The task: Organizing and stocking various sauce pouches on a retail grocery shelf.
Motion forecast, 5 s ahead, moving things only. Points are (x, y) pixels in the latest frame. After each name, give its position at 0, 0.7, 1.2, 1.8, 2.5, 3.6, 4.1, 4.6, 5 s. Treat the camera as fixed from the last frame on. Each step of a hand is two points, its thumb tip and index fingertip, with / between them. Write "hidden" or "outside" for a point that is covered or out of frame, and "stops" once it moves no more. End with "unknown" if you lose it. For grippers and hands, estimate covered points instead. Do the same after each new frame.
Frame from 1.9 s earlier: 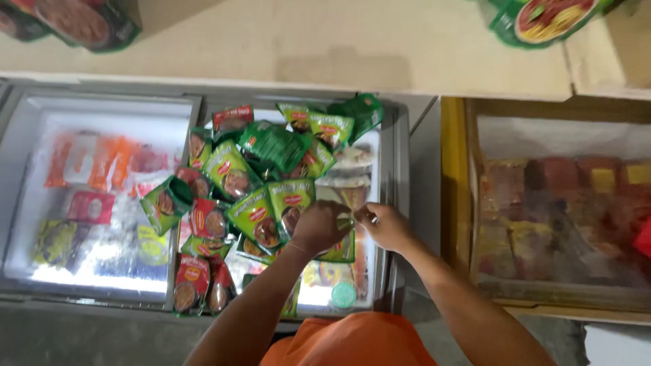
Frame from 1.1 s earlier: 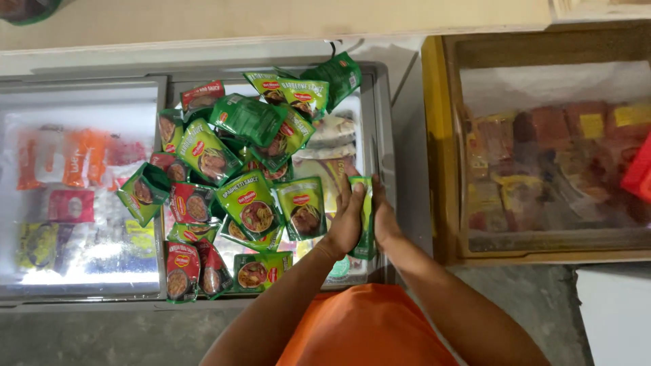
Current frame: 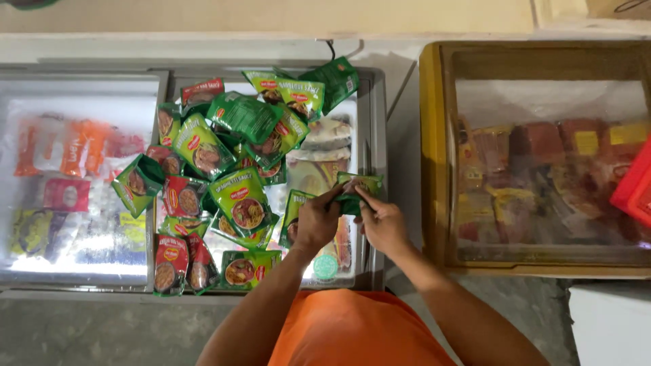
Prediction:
green Del Monte barbeque sauce pouch: (356, 193) (346, 184) (359, 186) (362, 186) (401, 166) outside outside outside outside
left hand: (335, 206)/(342, 187) (338, 191)/(346, 180) (330, 185)/(335, 194) (328, 172)/(330, 173) (384, 172)/(384, 176) outside outside (417, 22)/outside (330, 179)/(323, 176)
right hand: (359, 207)/(355, 188) (345, 208)/(357, 212) (387, 169)/(369, 175) (378, 158)/(383, 171) (409, 107)/(439, 120) (408, 107)/(409, 108) (394, 120)/(393, 122) (366, 152)/(368, 155) (349, 197)/(354, 202)

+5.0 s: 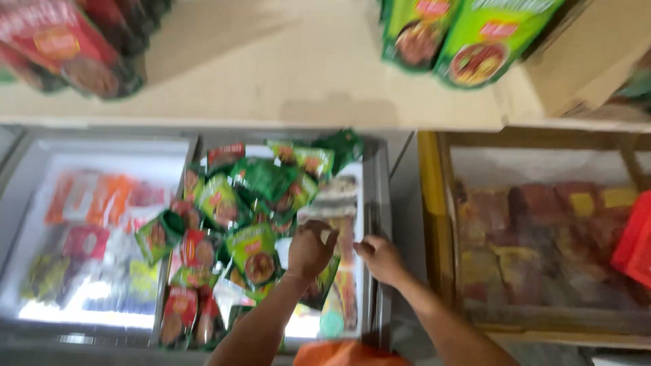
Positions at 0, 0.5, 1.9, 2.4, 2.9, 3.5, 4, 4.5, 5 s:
green Del Monte barbeque sauce pouch: (321, 283) (303, 265) (352, 219) (359, 219) (362, 217) (392, 215) (366, 217) (373, 217) (366, 219)
left hand: (338, 230)/(331, 227) (328, 272)/(300, 241) (320, 217)/(337, 212) (345, 206)/(355, 205) (345, 192)/(357, 198) (370, 203)/(371, 199) (344, 198)/(377, 204) (360, 214)/(372, 214) (373, 221)/(378, 221)
right hand: (357, 247)/(362, 251) (333, 257)/(342, 256) (368, 233)/(358, 227) (375, 233)/(363, 237) (371, 242)/(367, 246) (417, 208)/(382, 207) (396, 207)/(379, 209) (389, 222)/(392, 216) (379, 234)/(371, 224)

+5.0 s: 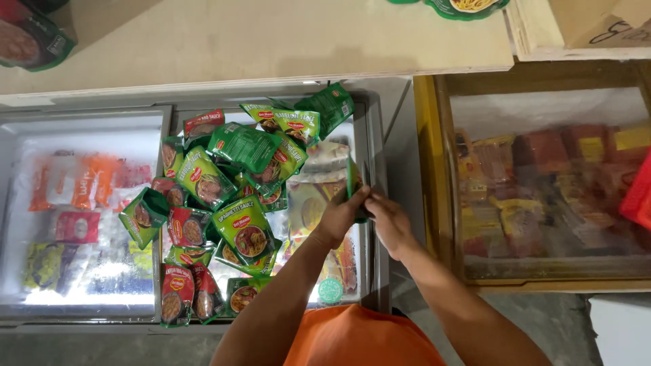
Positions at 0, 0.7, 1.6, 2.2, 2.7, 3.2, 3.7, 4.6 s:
green Del Monte barbeque sauce pouch: (355, 187) (386, 157) outside outside (408, 3) stops
green Del Monte spaghetti sauce pouch: (244, 230) (244, 230) (244, 230) (244, 230) (244, 230) (244, 230) (248, 221) (264, 211)
left hand: (363, 188)/(369, 187) (376, 174)/(379, 160) (396, 32)/outside (401, 31)/outside (378, 89)/(347, 41) (275, 227)/(248, 190) (246, 230)/(228, 210) (242, 233)/(240, 206)
right hand: (370, 201)/(361, 192) (411, 178)/(412, 165) (422, 21)/outside (424, 25)/(450, 5) (445, 90)/(431, 107) (320, 203)/(322, 183) (272, 243)/(276, 222) (278, 234)/(270, 209)

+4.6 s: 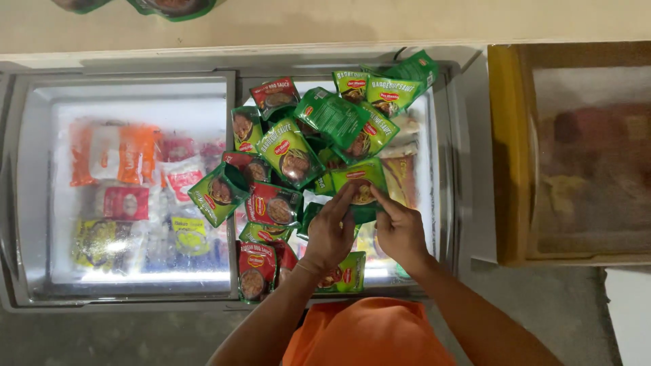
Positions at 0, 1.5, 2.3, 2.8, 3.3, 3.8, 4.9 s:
green Del Monte spaghetti sauce pouch: (359, 189) (370, 193) (370, 182) (370, 204) (394, 180) (398, 192) (474, 100)
left hand: (350, 212)/(351, 184) (357, 187)/(343, 183) (380, 188)/(387, 190) (352, 182)/(383, 186) (385, 174)/(384, 168) (391, 171)/(393, 168) (448, 49)/(458, 79)
right hand: (381, 212)/(373, 187) (402, 206)/(405, 186) (397, 223)/(401, 207) (391, 223)/(385, 203) (413, 195)/(398, 191) (405, 215)/(390, 207) (478, 124)/(467, 107)

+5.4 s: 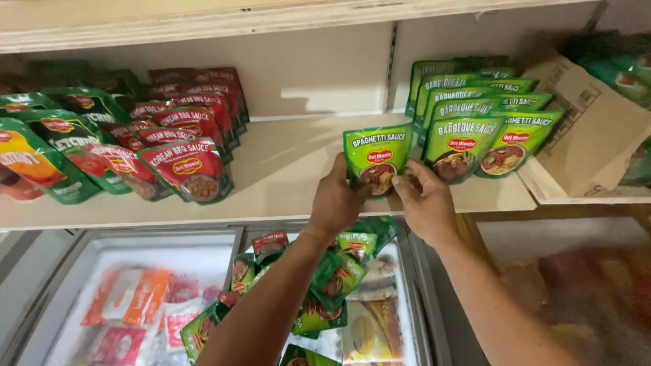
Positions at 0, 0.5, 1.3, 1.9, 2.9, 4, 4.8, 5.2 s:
green Del Monte spaghetti sauce pouch: (377, 160) (387, 101) (400, 82) (399, 83) (401, 82) hidden hidden hidden
green Del Monte spaghetti sauce pouch: (328, 270) (328, 270) (328, 270) (328, 270) (328, 270) (338, 257) (345, 278) (350, 289)
left hand: (375, 182)/(352, 147) (380, 122)/(366, 103) (393, 97)/(381, 83) (395, 110)/(368, 82) (389, 153)/(356, 121) (317, 245)/(318, 242) (349, 280)/(348, 270) (330, 264)/(350, 267)
right hand: (397, 177)/(402, 163) (387, 194)/(394, 176) (383, 200)/(392, 180) (382, 201)/(391, 183) (390, 197)/(394, 194) (358, 291)/(365, 269) (361, 305)/(362, 268) (360, 302)/(361, 293)

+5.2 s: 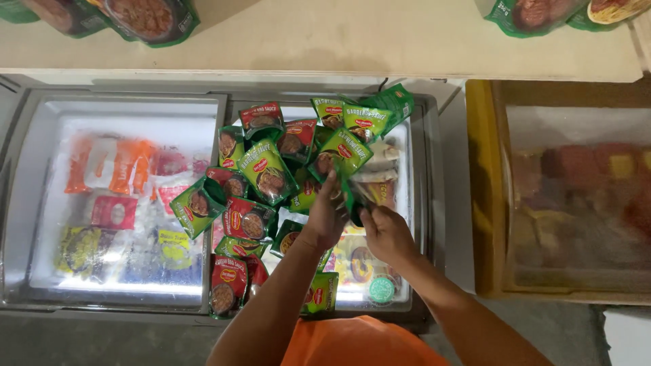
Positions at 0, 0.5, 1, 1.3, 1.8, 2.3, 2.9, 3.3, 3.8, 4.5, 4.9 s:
green Del Monte spaghetti sauce pouch: (352, 200) (361, 189) (362, 192) (351, 196) (359, 207) (360, 200) (353, 213) (363, 217) (379, 189) (426, 30) outside
left hand: (331, 172)/(353, 176) (354, 185)/(336, 171) (367, 197)/(371, 191) (320, 170)/(345, 171) (331, 176)/(334, 170) (342, 188)/(333, 179) (337, 186)/(366, 192) (345, 190)/(357, 195) (366, 169)/(372, 166) (401, 64)/(396, 41) outside
right hand: (362, 214)/(364, 205) (377, 204)/(373, 198) (392, 213)/(391, 200) (377, 223)/(381, 212) (370, 210)/(365, 226) (357, 233)/(355, 223) (372, 207)/(370, 200) (380, 200)/(369, 203) (412, 168)/(405, 171) outside (407, 92)/(414, 50)

